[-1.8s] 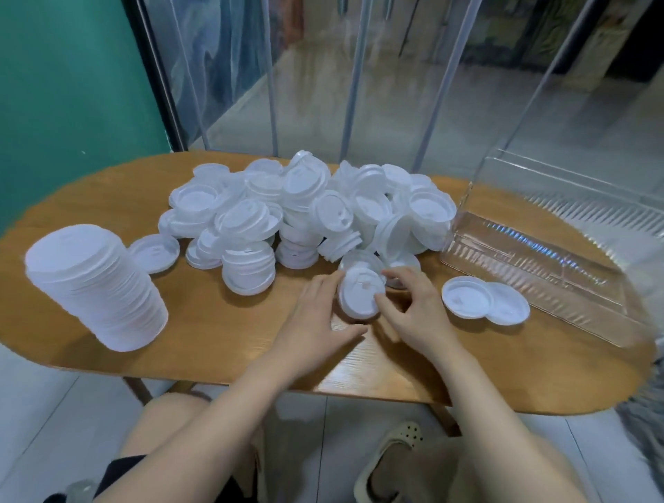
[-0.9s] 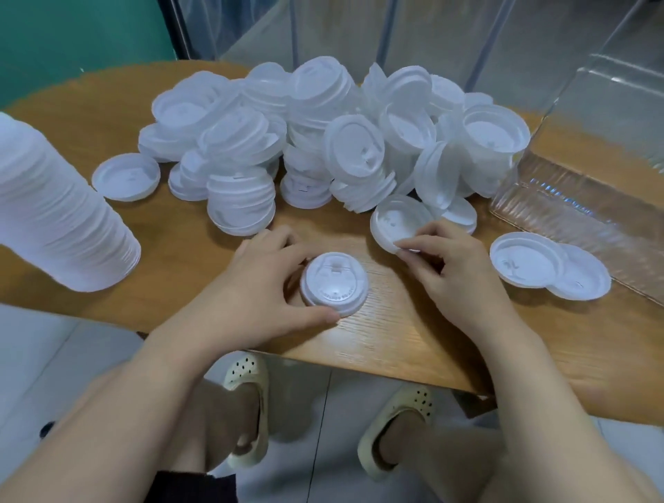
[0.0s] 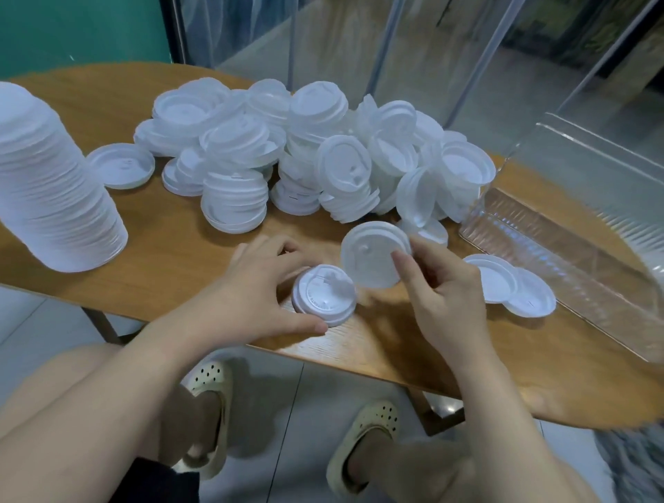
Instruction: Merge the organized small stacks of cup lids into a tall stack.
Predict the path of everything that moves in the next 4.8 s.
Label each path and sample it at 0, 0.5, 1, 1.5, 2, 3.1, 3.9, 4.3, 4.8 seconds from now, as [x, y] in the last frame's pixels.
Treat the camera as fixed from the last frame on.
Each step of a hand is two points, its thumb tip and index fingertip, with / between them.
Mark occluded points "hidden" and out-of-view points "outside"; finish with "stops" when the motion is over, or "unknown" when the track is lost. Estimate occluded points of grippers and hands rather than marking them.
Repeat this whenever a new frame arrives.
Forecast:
white cup lid: [375, 254] [349, 280] [333, 292] [332, 291] [332, 292] hidden hidden hidden hidden
white cup lid: hidden [381, 244] [381, 244] [372, 242] [388, 240] [339, 282] [331, 291] stops
white cup lid: hidden hidden hidden hidden [374, 254] [374, 254] [374, 254] [378, 254] [398, 254]
right hand: [397, 250]/[389, 248] [368, 262]/[363, 262] [360, 270]/[360, 267] [369, 265]/[370, 266] [379, 263]/[390, 267] [363, 281]/[358, 264] [370, 280]/[375, 259] [372, 275]/[367, 257] [408, 250]/[408, 230]

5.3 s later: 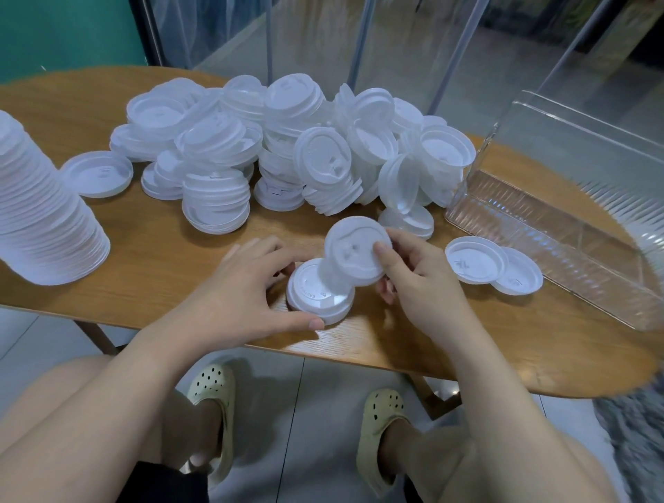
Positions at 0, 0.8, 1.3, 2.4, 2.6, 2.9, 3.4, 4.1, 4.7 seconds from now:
white cup lid: [357, 251] [322, 283] [324, 282] [327, 281] [328, 282] [324, 284] hidden hidden hidden
white cup lid: [397, 184] [397, 184] [398, 183] [383, 238] [372, 244] [361, 256] [341, 280] [349, 271] [329, 286]
left hand: [324, 327]/[321, 259] [324, 326]/[322, 254] [329, 322]/[321, 262] [338, 327]/[336, 254] [340, 327]/[336, 260] [340, 326]/[340, 262] [339, 327]/[343, 260] [331, 334]/[330, 241] [322, 332]/[327, 258]
right hand: [377, 243]/[363, 236] [336, 270]/[333, 259] [384, 222]/[388, 227] [400, 232]/[392, 242] [392, 238]/[379, 247] [387, 242]/[369, 243] [358, 251]/[349, 244] [343, 305]/[357, 235] [326, 308]/[333, 262]

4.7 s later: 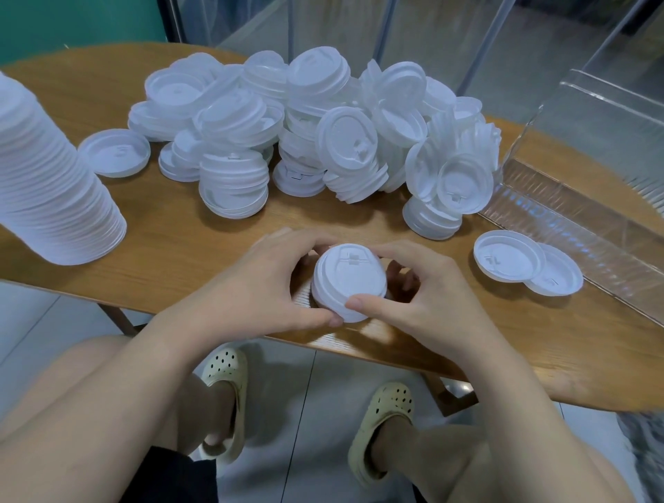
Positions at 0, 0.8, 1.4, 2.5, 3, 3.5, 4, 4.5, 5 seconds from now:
short stack of white cup lids: [345, 287] [347, 286] [351, 283] [360, 288] [360, 289] [354, 291] [356, 288] stops
white cup lid: [421, 170] [421, 170] [423, 181] [410, 241] [403, 238] [388, 261] [368, 274] stops
left hand: [341, 326]/[349, 249] [346, 329]/[352, 251] [356, 322]/[359, 236] [362, 325]/[363, 244] [363, 326]/[366, 250] [364, 330]/[369, 249] [361, 334]/[364, 246] [359, 331]/[365, 251] [362, 334]/[366, 254]
right hand: [347, 302]/[357, 253] [402, 205]/[423, 196] [429, 212]/[433, 216] [398, 258]/[431, 225] [381, 253]/[413, 218] [385, 289]/[398, 238] [365, 308]/[372, 251] [393, 279]/[403, 229] [368, 290]/[373, 256]

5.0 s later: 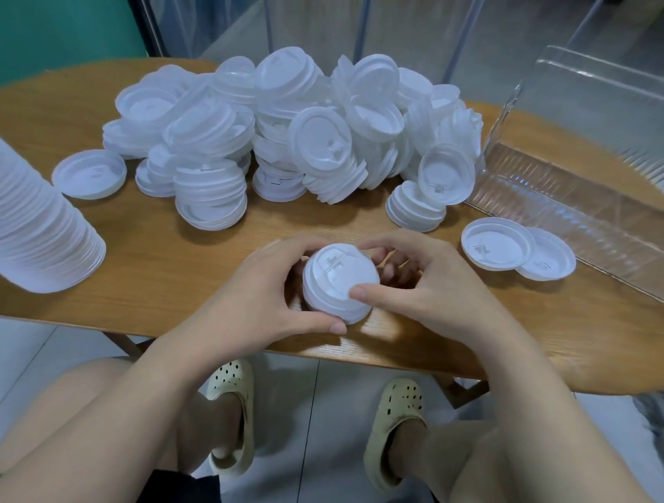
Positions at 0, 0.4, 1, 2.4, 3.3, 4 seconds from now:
white cup lid: [446, 174] [446, 171] [420, 170] [406, 210] [338, 278] [341, 274]
left hand: [348, 338]/[346, 256] [351, 324]/[349, 249] [346, 327]/[350, 254] stops
right hand: [351, 292]/[354, 256] [418, 195]/[427, 187] [433, 185]/[430, 189] [397, 236]/[422, 194] [340, 306]/[345, 254] [405, 202]/[440, 186]

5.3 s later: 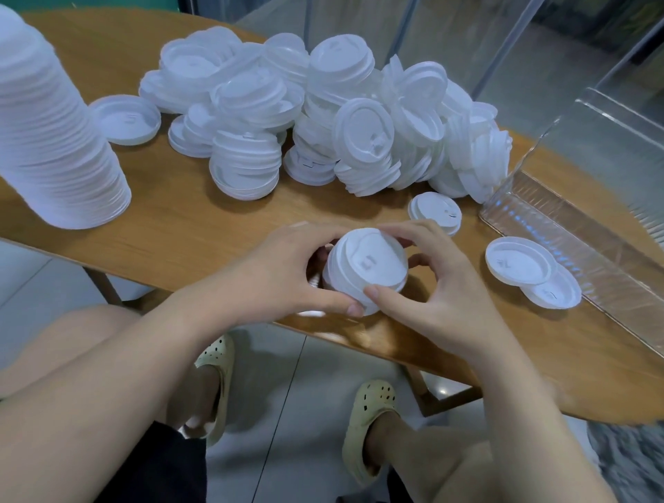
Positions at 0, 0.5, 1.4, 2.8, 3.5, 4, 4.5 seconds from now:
short stack of white cup lids: [361, 276] [360, 276] [362, 275] [363, 274] [365, 274] [404, 270] [405, 272]
white cup lid: [435, 214] [435, 214] [431, 210] [372, 260] [370, 262] [409, 261] [409, 262]
white cup lid: [519, 260] [519, 260] [519, 260] [519, 260] [519, 260] [515, 260] [505, 222]
left hand: [364, 313]/[373, 245] [364, 320]/[376, 236] [363, 319]/[373, 242] [366, 314]/[378, 240] [368, 314]/[381, 231] [413, 314]/[427, 245] [413, 315]/[427, 247]
right hand: [371, 290]/[375, 235] [361, 298]/[376, 232] [413, 212]/[442, 206] [374, 294]/[375, 235] [395, 263]/[398, 230] [483, 271]/[501, 254] [498, 240]/[497, 237]

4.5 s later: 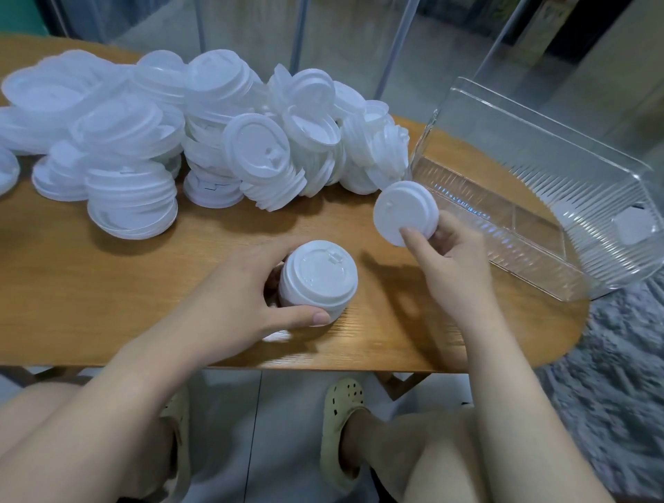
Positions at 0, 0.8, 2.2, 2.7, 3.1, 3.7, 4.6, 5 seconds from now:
short stack of white cup lids: [317, 283] [320, 284] [320, 284] [317, 286] [314, 287] [317, 286] [309, 285] [304, 286]
white cup lid: [406, 214] [393, 251] [323, 271] [321, 273] [317, 275] [321, 274] [314, 273] [299, 273]
white cup lid: [465, 261] [465, 261] [465, 261] [461, 257] [418, 246] [371, 252] [356, 252] [340, 246]
left hand: [333, 324]/[334, 254] [336, 322]/[336, 254] [328, 327]/[324, 251] [325, 331]/[326, 257] [324, 337]/[324, 257] [328, 334]/[327, 256] [319, 330]/[316, 253] [317, 327]/[313, 245]
right hand: [405, 230]/[404, 228] [367, 266]/[391, 224] [356, 265]/[356, 233] [435, 266]/[440, 257] [402, 245]/[400, 247] [423, 233]/[423, 222] [341, 267]/[358, 237] [341, 266]/[349, 222]

